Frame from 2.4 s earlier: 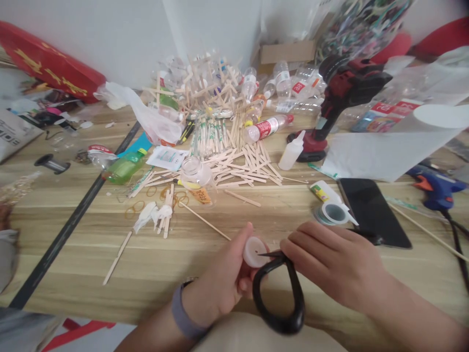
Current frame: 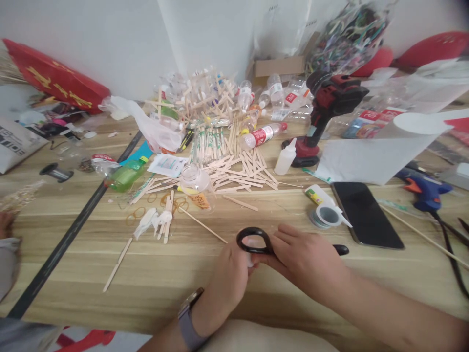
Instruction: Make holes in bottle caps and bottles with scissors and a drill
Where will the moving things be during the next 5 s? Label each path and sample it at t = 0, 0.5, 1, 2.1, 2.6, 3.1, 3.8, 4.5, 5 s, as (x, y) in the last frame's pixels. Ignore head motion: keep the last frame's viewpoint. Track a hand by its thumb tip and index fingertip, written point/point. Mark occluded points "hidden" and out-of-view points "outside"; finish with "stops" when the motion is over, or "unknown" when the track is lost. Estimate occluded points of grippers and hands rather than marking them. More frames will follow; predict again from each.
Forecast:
black scissors: (273, 248) (273, 251) (277, 242) (270, 248) (280, 236) (272, 235) (272, 250) (274, 240) (275, 254)
white bottle cap: (254, 254) (251, 250) (247, 247) (246, 241) (237, 236) (245, 239) stops
right hand: (254, 249)/(271, 254) (255, 250)/(268, 263) (260, 248)/(271, 249) (240, 246)/(268, 266) (256, 239)/(269, 250) (256, 241)/(274, 242) (241, 245)/(269, 272) (252, 244)/(269, 249) (247, 235)/(274, 271)

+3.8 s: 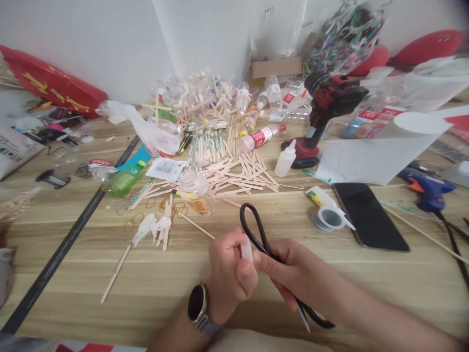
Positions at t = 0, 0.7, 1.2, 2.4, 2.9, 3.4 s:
black scissors: (275, 259) (276, 247) (277, 262) (270, 240) (279, 245) (287, 220)
white bottle cap: (246, 246) (247, 245) (246, 243) (245, 235) (238, 236) (261, 245)
right hand: (242, 254)/(271, 281) (253, 254)/(271, 256) (248, 242)/(277, 279) (247, 239)/(264, 257) (258, 231)/(277, 260) (283, 220)/(278, 213)

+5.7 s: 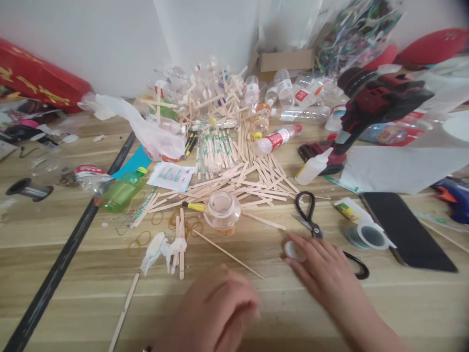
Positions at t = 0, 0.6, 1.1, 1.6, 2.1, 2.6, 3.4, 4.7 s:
black scissors: (315, 230) (315, 230) (315, 230) (315, 230) (315, 230) (315, 230) (321, 233) (370, 293)
white bottle cap: (295, 251) (313, 265) (347, 283) (291, 288) (281, 282) (328, 256) (273, 248) hidden
thin wooden skewer: (228, 254) (250, 258) (288, 284) (303, 287) (295, 278) (277, 285) (211, 287) (211, 287)
clear bottle with orange label: (222, 213) (222, 213) (222, 213) (222, 213) (222, 213) (222, 213) (221, 211) (286, 306)
left hand: (238, 304)/(244, 299) (239, 259)/(250, 264) (268, 288)/(276, 287) (285, 293)/(288, 295) (278, 281)/(277, 294) (259, 287)/(263, 295) (234, 223)/(210, 203) (266, 263)/(276, 248)
right hand: (289, 255)/(287, 233) (308, 268)/(305, 245) (343, 296)/(339, 259) (367, 344)/(338, 247) (331, 274)/(305, 254) (319, 263)/(308, 243) (333, 257)/(326, 251) (359, 295)/(344, 308)

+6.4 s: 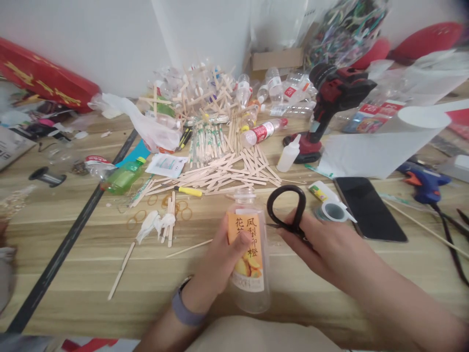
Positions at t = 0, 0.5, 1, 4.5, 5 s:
black scissors: (295, 224) (301, 230) (299, 233) (296, 243) (295, 241)
clear bottle with orange label: (248, 254) hidden hidden (276, 256) (268, 250)
right hand: (284, 225)/(285, 226) (280, 232)/(279, 239) (284, 236)/(284, 244) (297, 245)/(278, 252) (286, 231)/(274, 242)

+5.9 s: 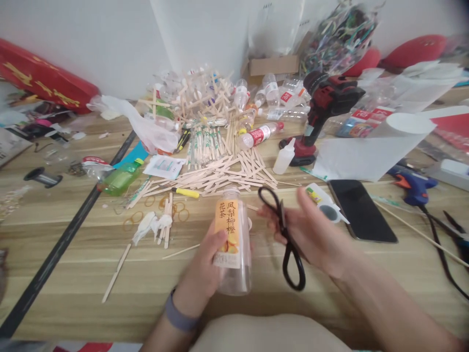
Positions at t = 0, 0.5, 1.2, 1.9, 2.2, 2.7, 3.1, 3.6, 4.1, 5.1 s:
black scissors: (285, 235) (278, 219) (274, 230) (285, 234) (283, 235) (288, 235) (286, 229) (287, 230) (289, 232) (294, 238)
clear bottle with orange label: (232, 242) (230, 245) (235, 255) (237, 255) (238, 253) (244, 257) (243, 257) (243, 258) stops
left hand: (226, 227)/(238, 223) (224, 234)/(236, 219) (236, 242)/(238, 220) (249, 249)/(236, 226) (257, 251)/(235, 220) (257, 243)/(241, 223) (257, 243)/(240, 222) (256, 247)/(241, 224) (259, 249)/(240, 224) (259, 251)/(242, 227)
right hand: (289, 187)/(267, 208) (263, 211)/(266, 222) (260, 226)/(269, 236) (265, 231)/(269, 243) (265, 231)/(274, 244) (268, 232)/(272, 238) (267, 229)/(270, 237) (270, 230)/(272, 239) stops

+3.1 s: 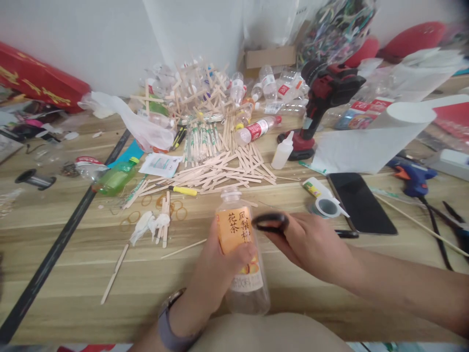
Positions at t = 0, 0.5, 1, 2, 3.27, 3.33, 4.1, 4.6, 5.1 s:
black scissors: (286, 225) (287, 226) (289, 227) (294, 233) (296, 252) (299, 255) (302, 226) (291, 227) (303, 251)
clear bottle with orange label: (242, 254) (242, 256) (242, 257) (242, 259) (241, 242) (241, 242) (246, 258) (247, 251) (246, 231)
left hand: (256, 240)/(239, 218) (255, 244)/(239, 221) (258, 246)/(239, 221) (258, 248)/(241, 223) (261, 251)/(233, 217) (262, 251)/(231, 215) (261, 241)/(252, 225) (264, 245)/(240, 215) (267, 249)/(233, 206)
right hand: (267, 225)/(270, 233) (270, 226)/(272, 236) (271, 226)/(272, 234) (271, 229)/(271, 236) (264, 227)/(280, 245) (263, 228)/(281, 247) (281, 226)/(277, 232) (271, 223)/(283, 239) (264, 226)/(284, 244)

